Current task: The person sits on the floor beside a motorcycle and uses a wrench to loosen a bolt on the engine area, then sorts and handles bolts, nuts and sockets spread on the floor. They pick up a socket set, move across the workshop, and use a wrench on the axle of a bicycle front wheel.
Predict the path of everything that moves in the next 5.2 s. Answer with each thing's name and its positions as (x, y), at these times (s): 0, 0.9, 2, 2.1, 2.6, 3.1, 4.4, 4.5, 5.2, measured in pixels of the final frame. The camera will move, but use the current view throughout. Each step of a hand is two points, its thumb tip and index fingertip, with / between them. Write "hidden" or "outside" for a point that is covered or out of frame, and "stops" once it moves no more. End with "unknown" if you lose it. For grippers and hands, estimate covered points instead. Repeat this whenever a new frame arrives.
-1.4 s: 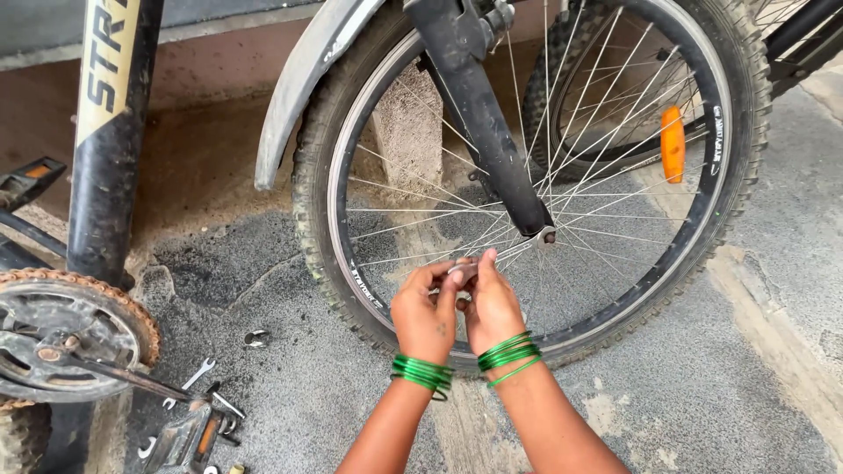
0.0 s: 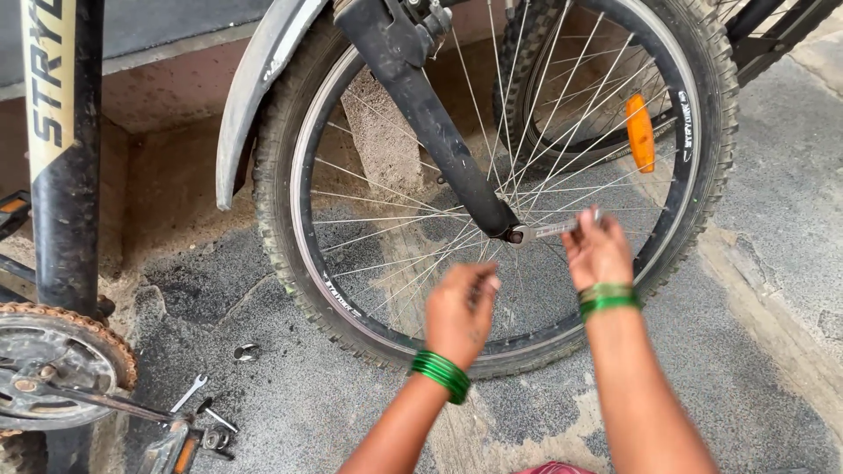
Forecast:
silver open-ended wrench: (556, 228) (512, 274) (468, 246) (469, 246) hidden hidden (515, 272) (513, 274) (475, 261)
left hand: (495, 280)/(493, 264) (517, 309)/(509, 298) (418, 263)/(411, 257) (423, 264)/(415, 256) (446, 238)/(439, 224) (462, 218)/(455, 208) (482, 272)/(460, 242) (499, 293)/(472, 265) (443, 283)/(444, 284)
right hand: (583, 213)/(588, 205) (518, 300)/(503, 306) (451, 246)/(430, 268) (453, 247)/(428, 261) (455, 250)/(451, 191) (472, 221)/(441, 179) (528, 287)/(511, 296) (521, 288)/(505, 296) (450, 287)/(414, 298)

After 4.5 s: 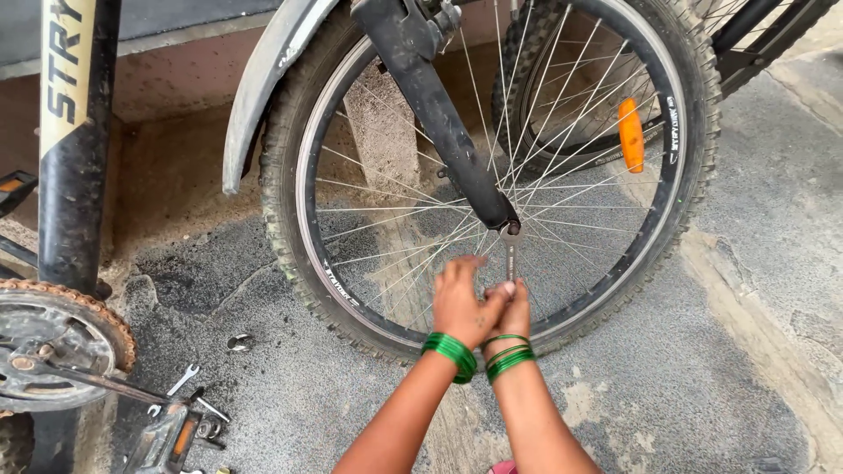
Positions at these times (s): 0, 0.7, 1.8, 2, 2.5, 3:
silver open-ended wrench: (511, 265) (479, 246) (584, 231) (573, 282) (655, 414) hidden
left hand: (503, 276)/(477, 250) (449, 266)/(449, 267) (526, 182)/(524, 145) (503, 223)/(495, 202) (478, 330)/(477, 312) (386, 419)/(385, 395)
right hand: (519, 278)/(503, 286) (453, 273)/(417, 284) (589, 215)/(590, 212) (582, 267)/(578, 267) (672, 400)/(674, 405) (795, 357)/(779, 344)

